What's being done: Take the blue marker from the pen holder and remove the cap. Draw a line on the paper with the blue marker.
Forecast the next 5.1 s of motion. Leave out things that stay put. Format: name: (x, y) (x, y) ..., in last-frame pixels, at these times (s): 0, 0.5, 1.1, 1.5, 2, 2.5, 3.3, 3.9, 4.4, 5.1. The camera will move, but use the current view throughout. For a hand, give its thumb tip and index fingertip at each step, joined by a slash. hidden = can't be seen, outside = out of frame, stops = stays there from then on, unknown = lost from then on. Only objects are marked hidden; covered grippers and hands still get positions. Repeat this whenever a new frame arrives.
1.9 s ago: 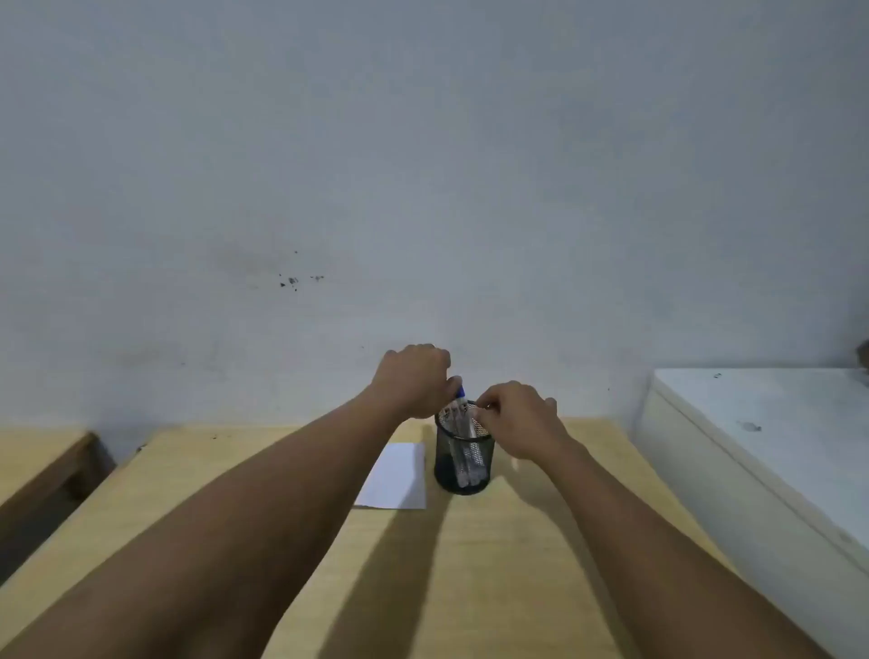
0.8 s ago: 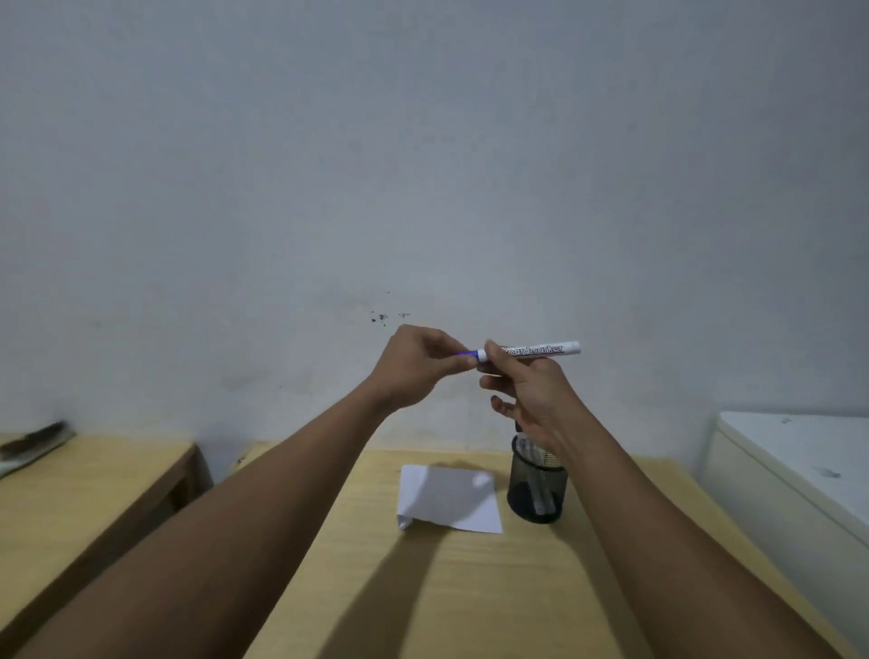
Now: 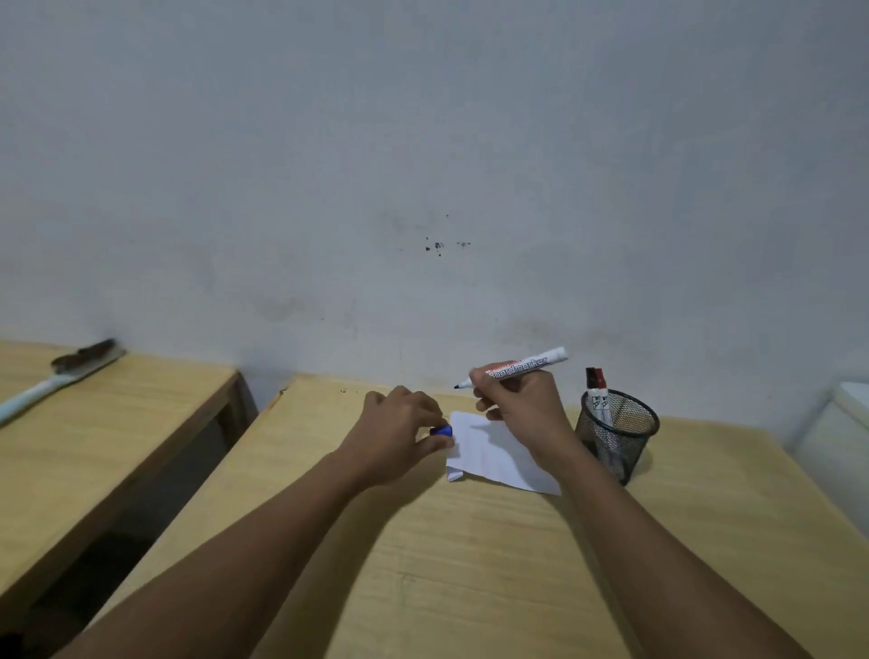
blue marker: (513, 368) (506, 388) (476, 377) (477, 383) (475, 383) (469, 387) (465, 389) (465, 388) (466, 388) (550, 333)
blue marker cap: (441, 431) (466, 457) (442, 441) (441, 443) (441, 449) (437, 451) (430, 453) (429, 453) (429, 453) (454, 387)
white sheet of paper: (500, 454) (504, 461) (486, 438) (484, 449) stops
left hand: (453, 433)/(446, 429) (471, 461)/(472, 465) (445, 443)/(438, 451) (447, 443)/(446, 450) (442, 447)/(442, 451) (439, 449)/(444, 449) (431, 456)/(431, 451) (430, 456)/(435, 447) (431, 456)/(434, 447) (459, 389)/(463, 380)
right hand: (474, 372)/(473, 377) (475, 392)/(473, 397) (447, 379)/(445, 386) (462, 378)/(451, 378) (459, 378)/(447, 379) (443, 394)/(439, 405) (441, 394)/(437, 406) (439, 395)/(437, 407) (441, 395)/(440, 407) (510, 331)/(501, 342)

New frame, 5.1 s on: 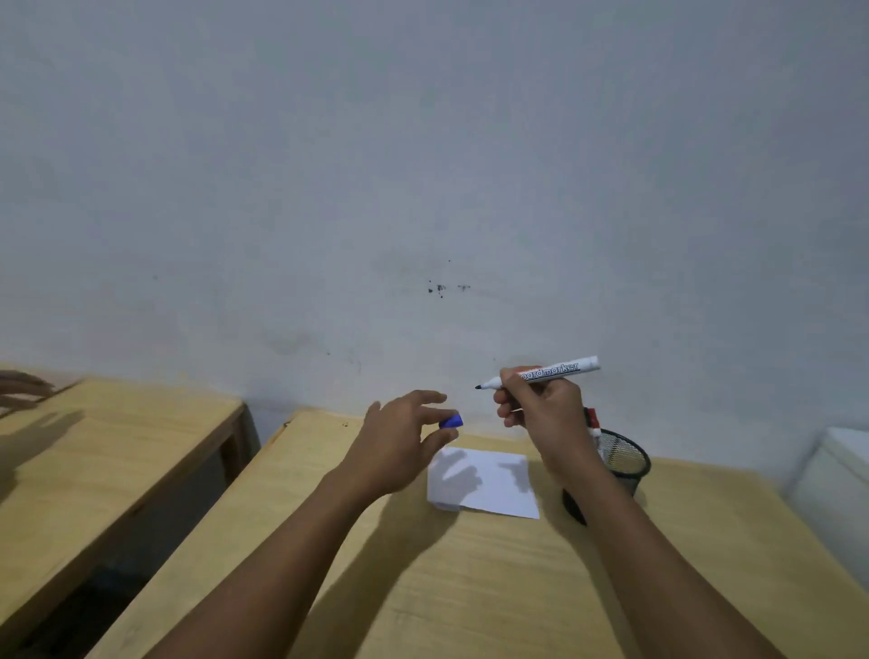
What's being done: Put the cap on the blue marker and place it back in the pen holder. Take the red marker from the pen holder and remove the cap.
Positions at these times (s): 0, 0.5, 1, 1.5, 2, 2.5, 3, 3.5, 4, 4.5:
blue marker: (540, 374) (633, 347) (634, 333) (641, 404) (626, 444) (619, 469) (610, 470) stops
blue marker cap: (451, 423) (533, 375) (569, 361) (635, 355) (630, 398) (626, 419) (614, 418) stops
red marker: (596, 443) (596, 443) (596, 443) (596, 443) (596, 443) (613, 461) (643, 334) (645, 319) (559, 342) (489, 417)
red marker cap: (593, 419) (593, 419) (593, 419) (593, 419) (598, 384) (603, 341) (609, 289) (563, 338) (476, 370) (441, 469)
left hand: (456, 425)/(460, 416) (538, 385)/(542, 367) (579, 362)/(565, 354) (661, 350)/(635, 365) (606, 406)/(594, 412) (632, 400)/(629, 402) (610, 274)/(611, 275) (567, 348)/(555, 332) (479, 364)/(472, 381) (444, 466)/(442, 463)
right hand: (505, 370)/(496, 381) (576, 345)/(565, 364) (603, 333)/(683, 321) (629, 384)/(637, 369) (628, 409)/(629, 381) (644, 416)/(627, 399) (663, 340)/(654, 340) (595, 315)/(591, 321) (525, 343)/(522, 343) (456, 411)/(459, 408)

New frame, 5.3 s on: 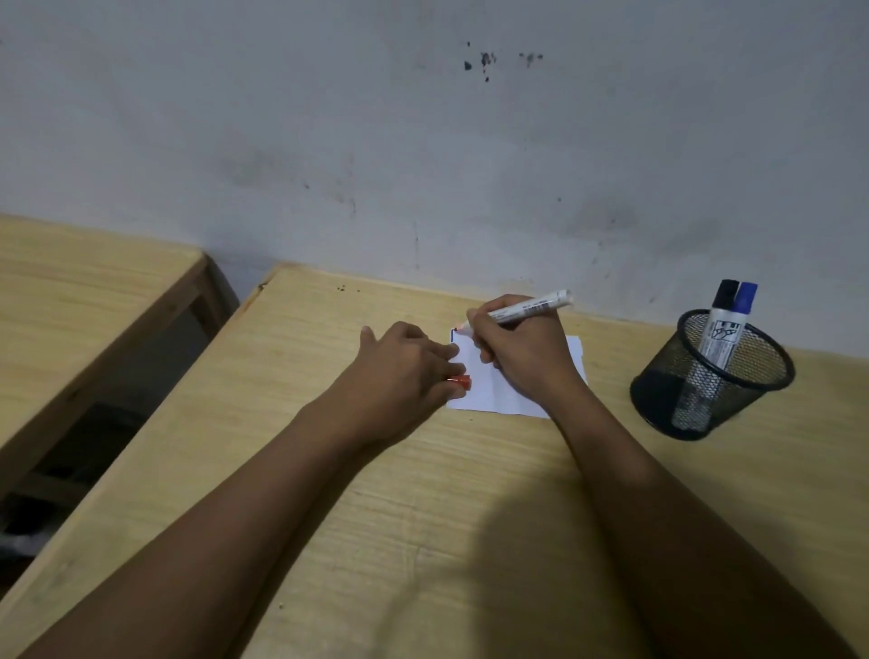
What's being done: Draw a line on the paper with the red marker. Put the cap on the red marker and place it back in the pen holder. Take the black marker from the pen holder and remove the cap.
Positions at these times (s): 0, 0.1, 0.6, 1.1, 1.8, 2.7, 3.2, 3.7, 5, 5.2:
red marker: (516, 311) (517, 312) (515, 311) (515, 311) (635, 255) hidden outside outside (728, 367) (728, 367)
red marker cap: (460, 383) (461, 384) (459, 384) (459, 383) (469, 350) outside outside outside (758, 299) (758, 299)
black marker: (701, 361) (701, 361) (701, 361) (701, 361) (701, 361) (701, 361) (701, 361) (701, 361) (825, 191) outside
black marker cap: (725, 295) (725, 295) (725, 295) (725, 295) (725, 295) (725, 295) (725, 295) (725, 295) (790, 97) (833, 53)
left hand: (465, 381)/(468, 371) (464, 381)/(467, 372) (462, 382)/(464, 377) (459, 382)/(467, 375) (473, 348)/(484, 342) unknown
right hand: (472, 313)/(474, 325) (475, 312)/(476, 324) (473, 311)/(474, 324) (468, 323)/(473, 333) (572, 246)/(564, 249) unknown

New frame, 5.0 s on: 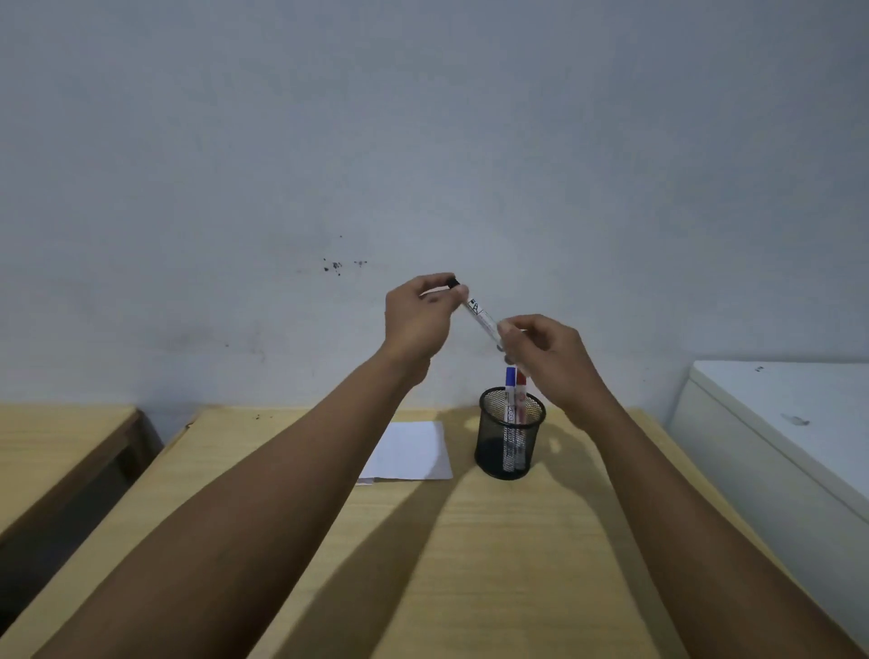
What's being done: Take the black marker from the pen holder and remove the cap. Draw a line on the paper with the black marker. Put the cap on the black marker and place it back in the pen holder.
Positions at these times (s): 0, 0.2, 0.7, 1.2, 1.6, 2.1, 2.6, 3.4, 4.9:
black marker: (482, 319) (498, 295) (463, 301) (395, 360) (378, 380) (396, 384) (398, 412) (398, 407) (415, 390)
black marker cap: (452, 284) (430, 278) (387, 324) (336, 393) (331, 406) (341, 430) (343, 459) stops
left hand: (468, 289)/(460, 281) (447, 277)/(433, 282) (398, 325)/(396, 325) (343, 390)/(338, 418) (331, 397)/(332, 428) (348, 430)/(347, 435) (349, 456)/(352, 449) stops
right hand: (500, 325)/(498, 327) (512, 296)/(510, 297) (433, 288)/(424, 315) (370, 357)/(362, 376) (362, 370)/(352, 391) (361, 391)/(372, 397) (361, 419)/(361, 416) (363, 415)/(365, 420) (377, 394)/(380, 400)

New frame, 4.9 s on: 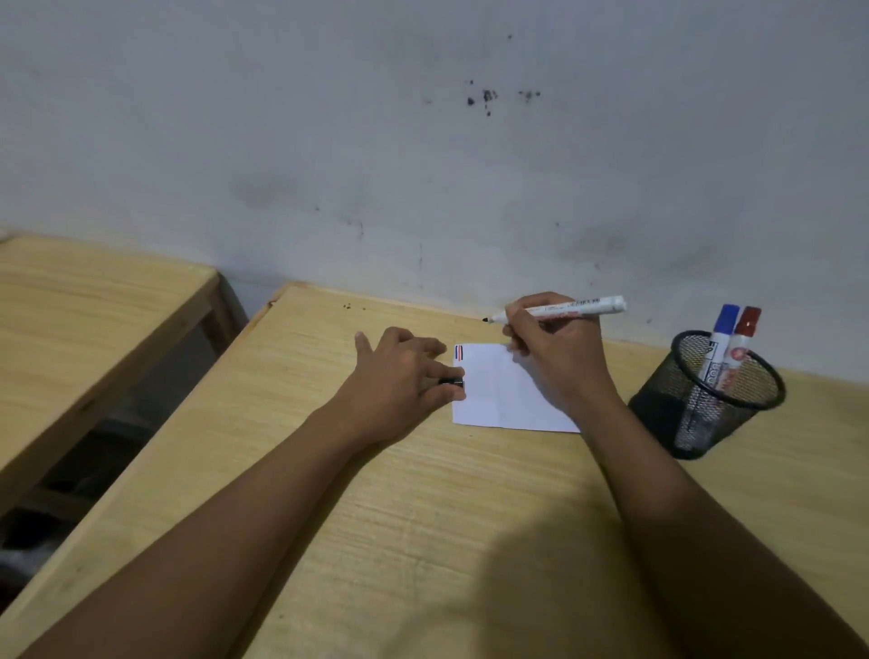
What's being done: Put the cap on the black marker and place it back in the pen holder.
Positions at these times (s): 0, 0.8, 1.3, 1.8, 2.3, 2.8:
black marker: (558, 311) outside outside outside (815, 329) (715, 398)
black marker cap: (452, 382) (620, 320) (797, 295) outside outside (728, 311)
left hand: (463, 385)/(464, 371) (654, 319)/(640, 315) outside/(780, 288) outside (744, 326)/(725, 296) (683, 374)/(682, 351)
right hand: (509, 310)/(510, 317) (767, 244)/(726, 305) outside/(830, 300) outside (821, 289)/outside (719, 327)/(726, 280)

